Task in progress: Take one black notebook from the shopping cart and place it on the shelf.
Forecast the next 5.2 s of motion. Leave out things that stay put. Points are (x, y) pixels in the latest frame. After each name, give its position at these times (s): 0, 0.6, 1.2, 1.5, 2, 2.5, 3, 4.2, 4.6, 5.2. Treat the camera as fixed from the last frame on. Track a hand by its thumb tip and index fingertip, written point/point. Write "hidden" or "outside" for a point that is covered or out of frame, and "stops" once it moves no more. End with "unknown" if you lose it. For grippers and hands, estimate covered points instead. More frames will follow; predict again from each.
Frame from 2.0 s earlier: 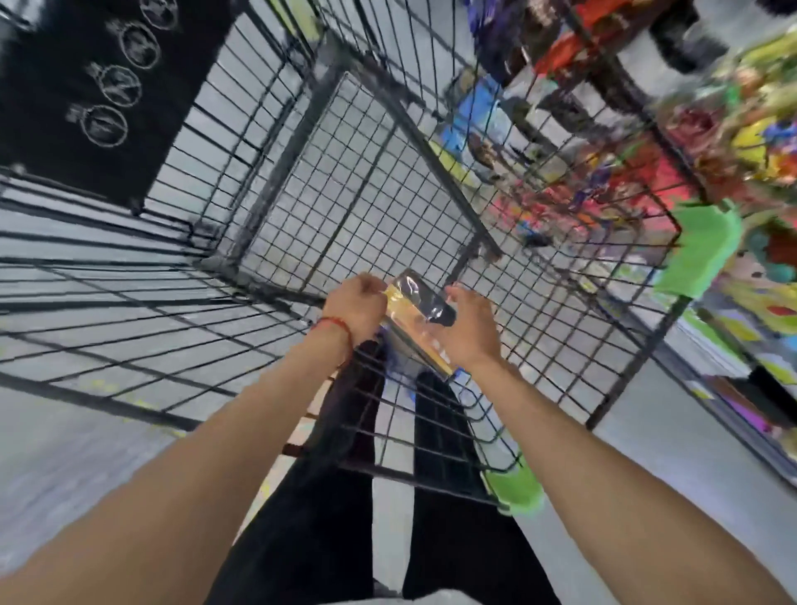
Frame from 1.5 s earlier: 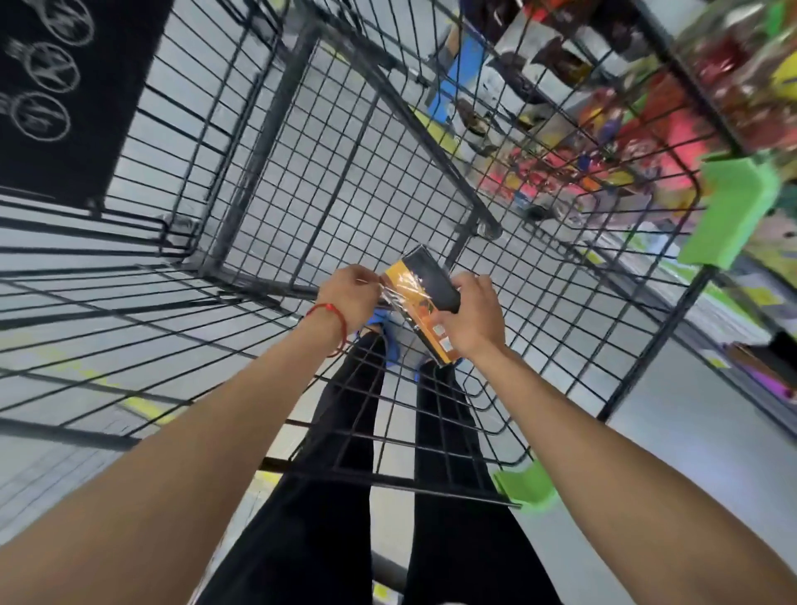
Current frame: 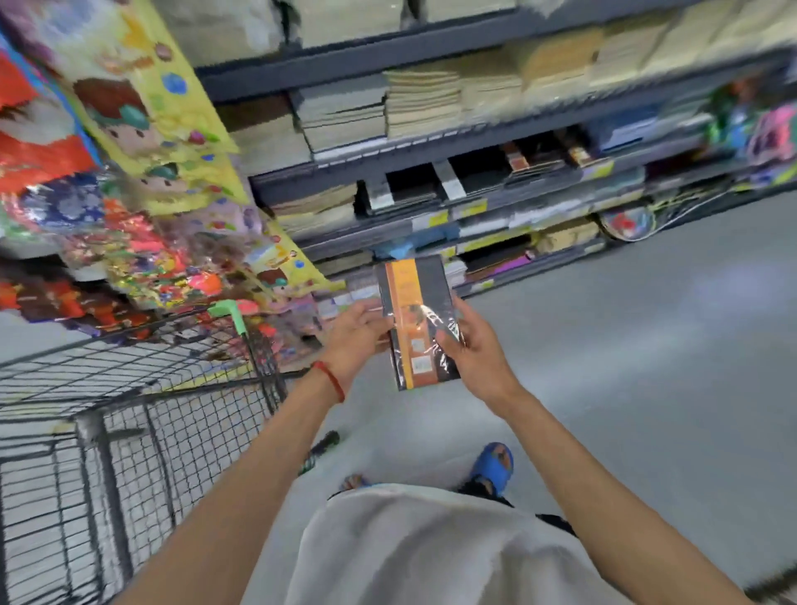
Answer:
black notebook with orange band: (420, 322) (645, 254) (644, 173) (630, 160) (616, 152) (605, 149) (595, 146) (586, 145) stops
left hand: (390, 323)/(388, 310) (586, 244)/(585, 230) (600, 150)/(600, 132) (590, 144)/(580, 113) (584, 157)/(574, 113) (581, 165)/(575, 117) (577, 166)/(571, 119) (578, 166)/(571, 120) (594, 177)/(589, 147) (582, 175)/(567, 152)
right hand: (440, 339)/(438, 306) (666, 266)/(666, 243) (661, 178)/(653, 165) (645, 163)/(639, 149) (624, 168)/(620, 142) (614, 179)/(611, 143) (603, 169)/(603, 138) (590, 162)/(591, 136) (596, 166)/(597, 135) (600, 163)/(596, 138)

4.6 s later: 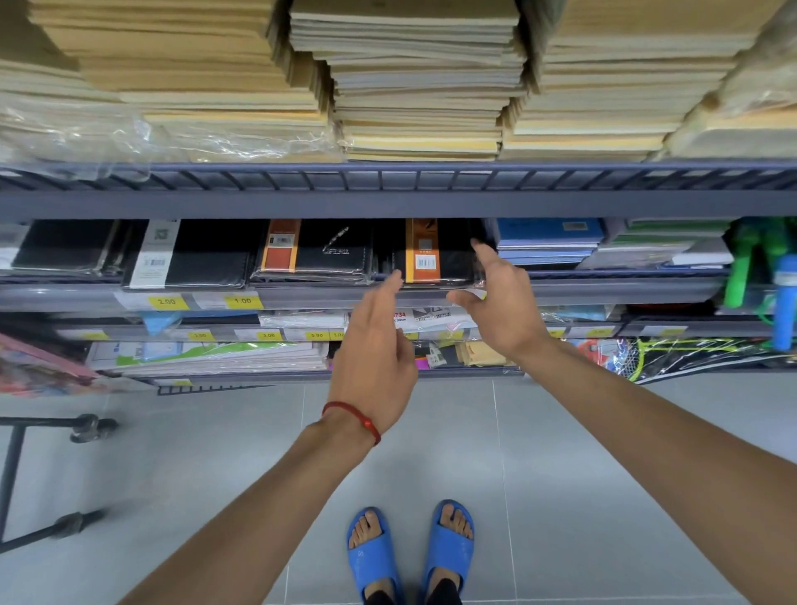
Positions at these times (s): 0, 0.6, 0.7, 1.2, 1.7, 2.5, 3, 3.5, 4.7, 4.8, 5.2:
left hand: (394, 329)/(395, 265) (414, 304)/(399, 255) (411, 295)/(403, 261) (414, 282)/(387, 236) (410, 278)/(387, 240) (411, 275)/(396, 251) (380, 326)/(386, 281) (262, 293)/(243, 241) (295, 270)/(281, 267) stops
right hand: (447, 296)/(471, 238) (459, 292)/(468, 243) (460, 292)/(469, 244) (464, 289)/(473, 239) (465, 276)/(476, 236) (458, 273)/(476, 241) (438, 328)/(442, 288) (333, 297)/(366, 252) (338, 284)/(359, 263) (340, 280)/(360, 264) (358, 275)/(366, 265)

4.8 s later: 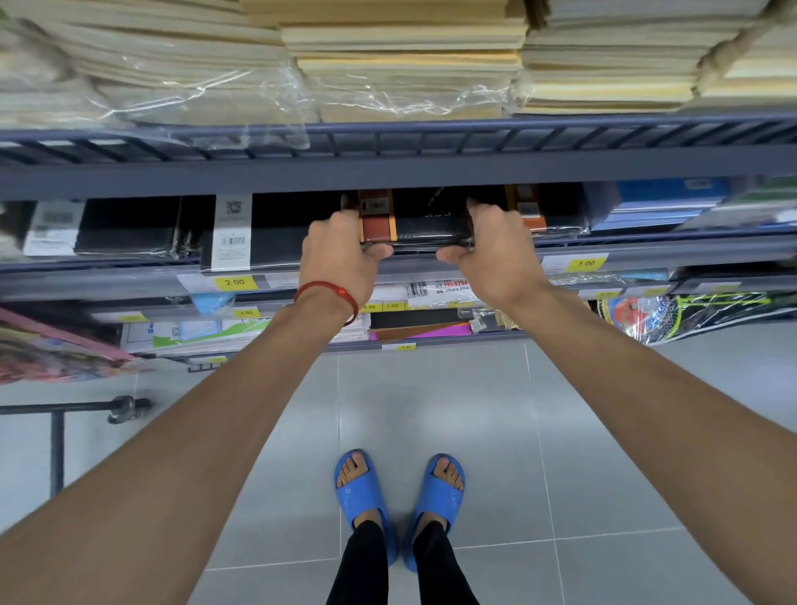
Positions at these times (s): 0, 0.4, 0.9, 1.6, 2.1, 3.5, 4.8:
left hand: (390, 243)/(369, 237) (391, 241)/(369, 235) (395, 226)/(362, 231) (392, 220)/(363, 228) (385, 227)/(358, 232) (389, 232)/(358, 232) (389, 219)/(367, 228)
right hand: (436, 253)/(456, 233) (452, 246)/(463, 235) (444, 230)/(464, 222) (444, 227)/(466, 224) (450, 225)/(466, 222) (442, 233)/(477, 244) (448, 224)/(465, 223)

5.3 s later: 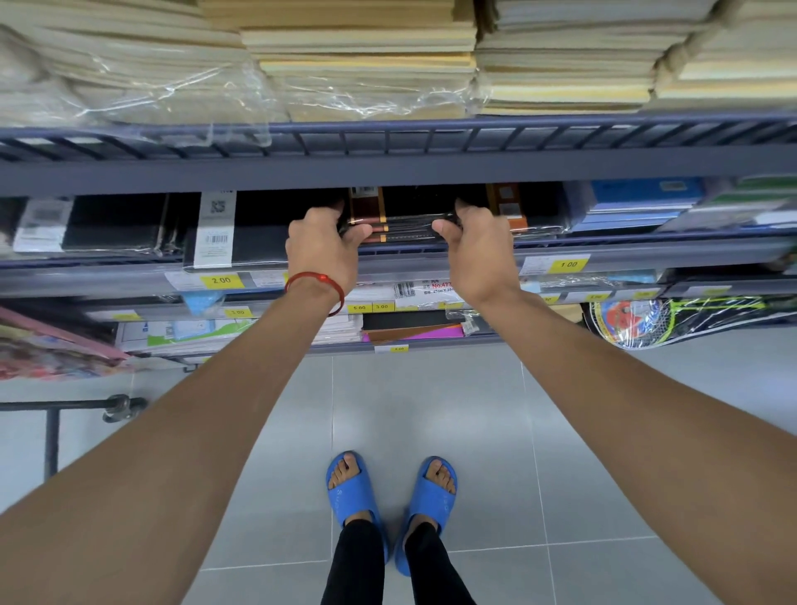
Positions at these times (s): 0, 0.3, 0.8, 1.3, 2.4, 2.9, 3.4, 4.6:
left hand: (368, 223)/(351, 231) (365, 223)/(349, 231) (351, 248)/(349, 239) (335, 272)/(336, 220) (232, 270)/(203, 224) (232, 260)/(210, 229) (241, 253)/(213, 230) (228, 234)/(203, 233)
right hand: (448, 221)/(457, 239) (444, 222)/(448, 226) (448, 258)/(460, 216) (400, 285)/(447, 241) (298, 274)/(319, 237) (302, 265)/(330, 226) (319, 255)/(327, 240) (314, 239)/(326, 224)

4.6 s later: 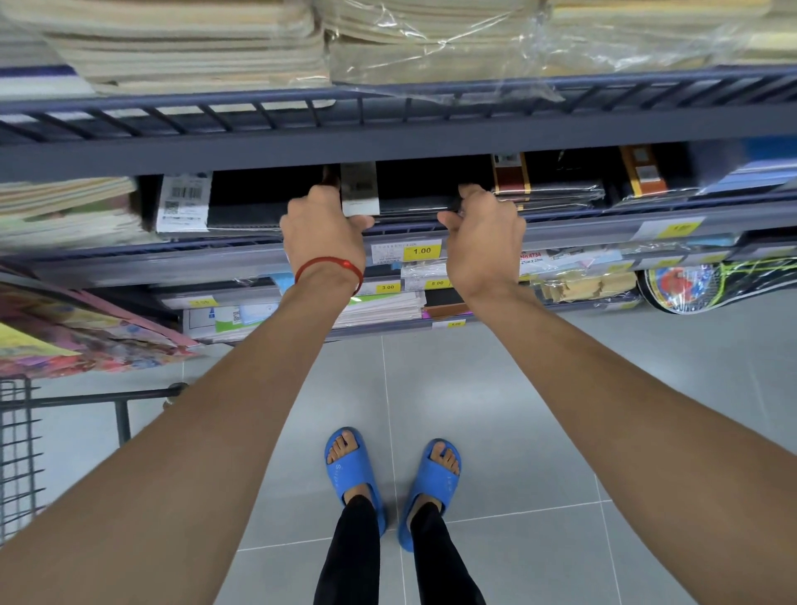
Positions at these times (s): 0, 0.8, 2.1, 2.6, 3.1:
black notebook with white band: (228, 201) (228, 201) (241, 197) (239, 195) (245, 194)
left hand: (365, 209)/(334, 209) (357, 244)/(337, 198) (203, 225)/(179, 222) (211, 222)/(182, 229) (200, 216)/(187, 223)
right hand: (455, 210)/(462, 194) (458, 264)/(454, 211) (310, 233)/(321, 182) (304, 229)/(318, 173) (304, 223)/(321, 181)

